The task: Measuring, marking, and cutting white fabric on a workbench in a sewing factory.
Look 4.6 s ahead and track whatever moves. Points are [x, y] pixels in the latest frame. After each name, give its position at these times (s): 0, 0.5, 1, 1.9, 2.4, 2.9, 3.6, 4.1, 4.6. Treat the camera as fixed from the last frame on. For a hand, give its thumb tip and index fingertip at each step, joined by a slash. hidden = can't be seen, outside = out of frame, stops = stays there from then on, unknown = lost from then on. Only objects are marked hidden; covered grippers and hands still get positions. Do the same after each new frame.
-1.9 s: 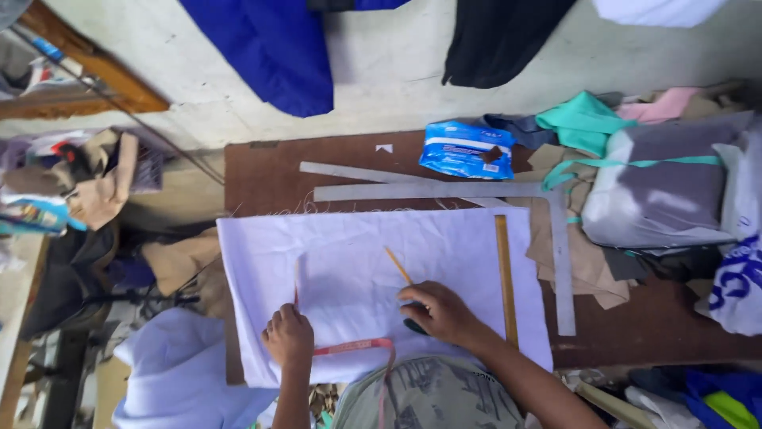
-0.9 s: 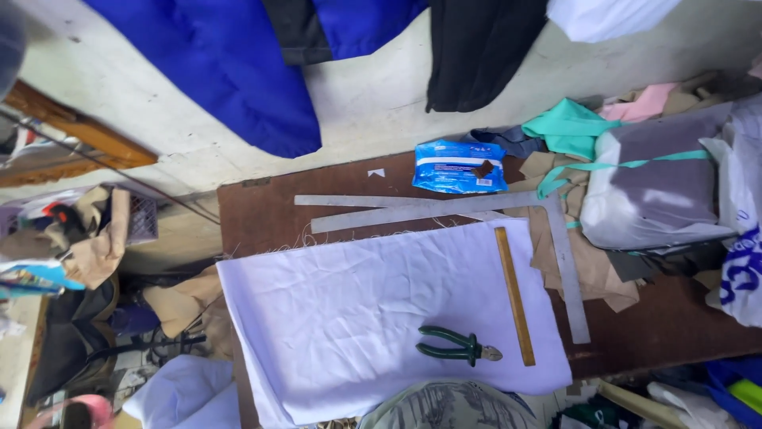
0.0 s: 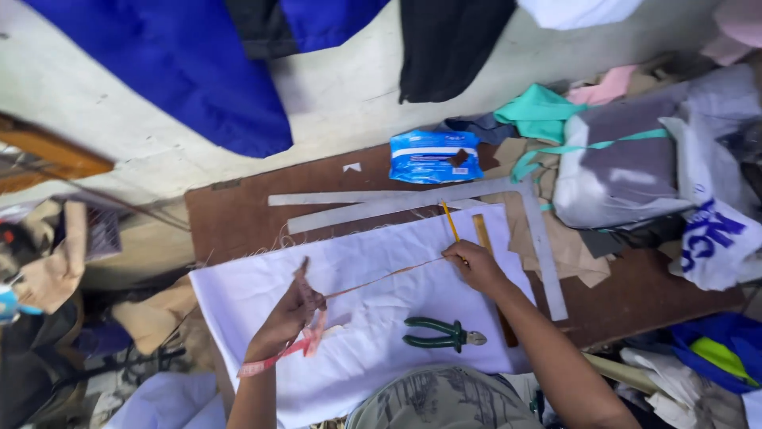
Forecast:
pink measuring tape: [324, 298] [352, 280] [353, 262] [324, 268] [318, 262] [304, 267] [307, 266] [306, 265] [294, 346]
yellow pencil: [452, 229] [492, 221] [501, 227] [502, 222] [497, 218] [320, 273] [329, 276] [332, 254] [363, 280]
left hand: [315, 300]/[307, 262] [334, 287]/[337, 281] [328, 273]/[322, 268] [301, 274]/[277, 249] [296, 270]/[278, 251] [297, 267]/[289, 263] [296, 268]/[289, 263] [299, 268]/[297, 262] [238, 421]/outside
right hand: [446, 254]/[443, 255] [486, 241]/[480, 236] [487, 257]/[481, 238] [489, 252]/[482, 234] [487, 247]/[481, 231] [312, 276]/[305, 270] [318, 277]/[314, 277] [325, 267]/[317, 249] [343, 293]/[343, 291]

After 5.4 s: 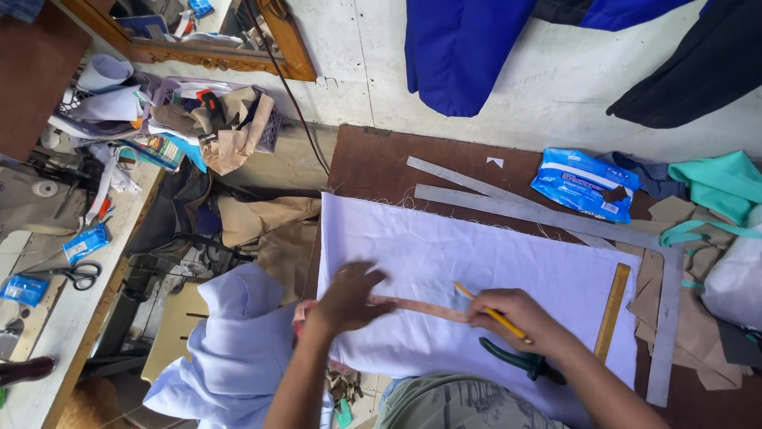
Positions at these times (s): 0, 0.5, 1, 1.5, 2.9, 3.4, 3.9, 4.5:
pink measuring tape: [387, 303] [360, 230] [351, 222] [346, 222] [346, 290] [342, 174] [380, 349] hidden
yellow pencil: [494, 315] [424, 239] [436, 228] [393, 260] [446, 219] hidden hidden [617, 340]
wooden ruler: [611, 317] [611, 317] [611, 317] [611, 317] [611, 317] [611, 317] [611, 317] [591, 289]
left hand: [391, 300]/[393, 292] [348, 226]/[347, 227] [332, 219]/[332, 217] [330, 217]/[329, 216] [409, 225]/[408, 209] [231, 140]/[246, 134] [396, 329]/[413, 313] [409, 275]/[399, 261]
right hand: [469, 322]/[469, 318] [416, 238]/[414, 239] [428, 232]/[420, 220] [389, 260]/[382, 242] [413, 243]/[429, 203] unknown

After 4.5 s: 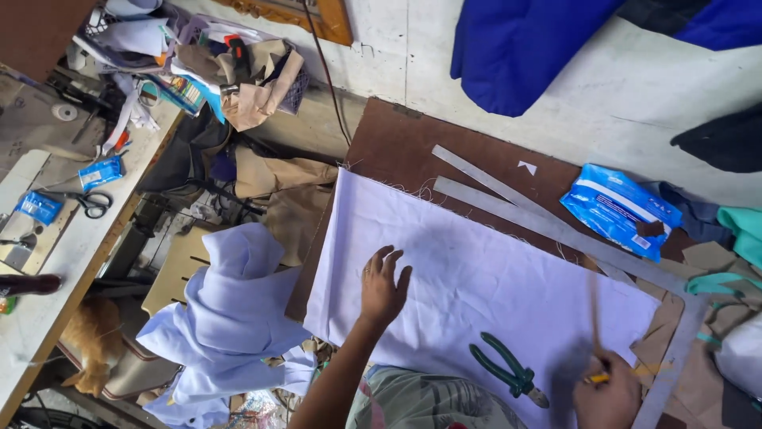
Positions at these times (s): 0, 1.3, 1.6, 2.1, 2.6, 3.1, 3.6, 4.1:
yellow pencil: [607, 375] [466, 222] [482, 193] [469, 190] [388, 185] [445, 213] [610, 313] [562, 318]
wooden ruler: [594, 322] [404, 207] [405, 209] [405, 206] [399, 205] [405, 208] [410, 212] [361, 224]
left hand: [409, 268]/[401, 253] [407, 215]/[364, 191] [408, 215]/[364, 191] [408, 214]/[364, 191] [408, 216]/[363, 192] [408, 215]/[364, 193] [396, 213]/[410, 207] [354, 241]/[358, 235]
right hand: [594, 363]/[598, 349] [443, 231]/[449, 215] [481, 198]/[485, 188] [476, 202]/[480, 195] [399, 189]/[394, 185] [464, 219]/[450, 213] [610, 346]/[607, 332] [573, 333]/[588, 329]

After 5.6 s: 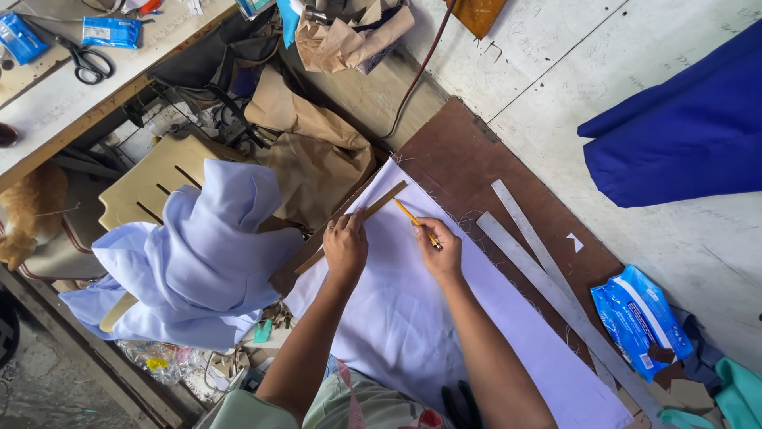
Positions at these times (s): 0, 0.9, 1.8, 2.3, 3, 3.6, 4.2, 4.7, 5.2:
yellow pencil: [416, 222] [504, 363] [464, 292] [457, 284] [472, 344] [451, 245] [424, 227] stops
wooden ruler: [355, 224] [435, 256] [430, 275] [429, 276] [421, 275] [408, 271] [415, 266] stops
left hand: [358, 221]/[360, 212] [415, 270]/[425, 258] [424, 293]/[454, 252] [423, 293]/[455, 253] [420, 293]/[439, 247] [420, 285]/[388, 228] [425, 285]/[391, 224] stops
right hand: [417, 228]/[416, 221] [508, 379]/[500, 358] [457, 305]/[465, 288] [446, 296]/[458, 278] [462, 363]/[473, 339] [459, 259]/[458, 247] [431, 237]/[426, 229] stops

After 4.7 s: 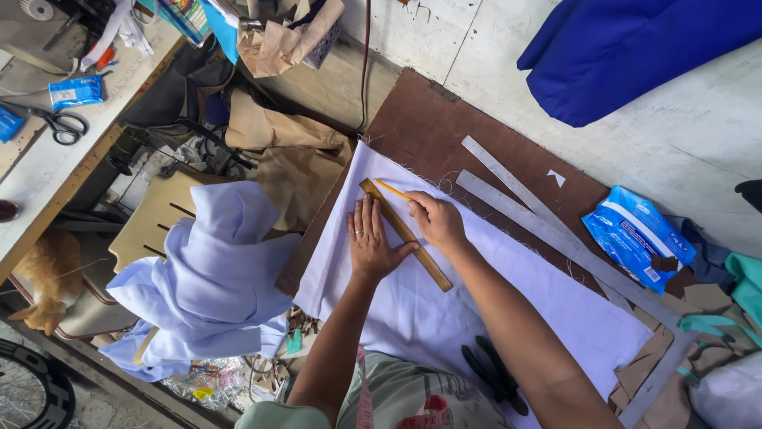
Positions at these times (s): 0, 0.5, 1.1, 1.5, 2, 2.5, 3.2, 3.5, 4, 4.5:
yellow pencil: [400, 193] [401, 195] [401, 187] [404, 193] [477, 243] [404, 183] stops
wooden ruler: [406, 235] [406, 235] [414, 232] [415, 231] [415, 231] [422, 221] [422, 208] [422, 209] [431, 207] [432, 205]
left hand: [421, 250]/[375, 202] [422, 250]/[376, 201] [429, 247]/[382, 199] [429, 246]/[382, 199] [429, 241]/[381, 203] [429, 227]/[380, 196] [435, 220]/[384, 191] [434, 220]/[385, 192] [441, 215]/[388, 190] [443, 213]/[388, 191]
right hand: [411, 203]/[404, 197] [412, 206]/[405, 199] [415, 194]/[412, 193] [418, 201]/[415, 199] [493, 265]/[487, 246] [420, 188]/[413, 182] [420, 186]/[411, 180] [419, 188]/[411, 182] [423, 176]/[417, 176] [423, 183]/[419, 183]

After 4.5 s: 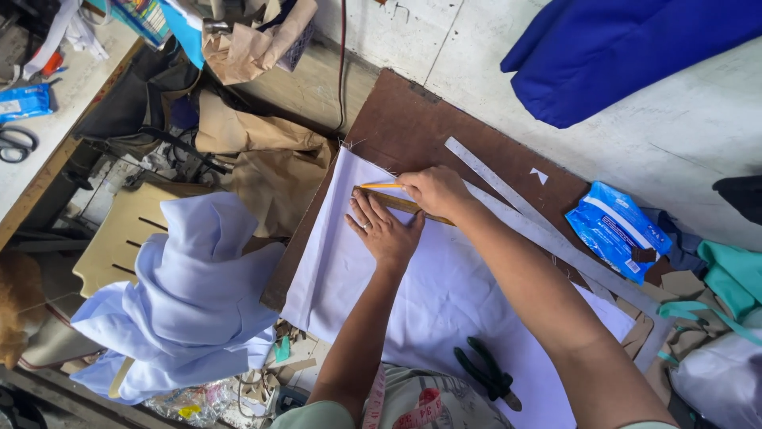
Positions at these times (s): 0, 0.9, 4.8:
yellow pencil: [386, 186] [491, 318] hidden
wooden ruler: [416, 209] [462, 305] hidden
left hand: [427, 216]/[370, 196] [432, 322]/[419, 282] [45, 138]/[16, 128]
right hand: [406, 188]/[402, 187] [491, 336]/[500, 322] outside

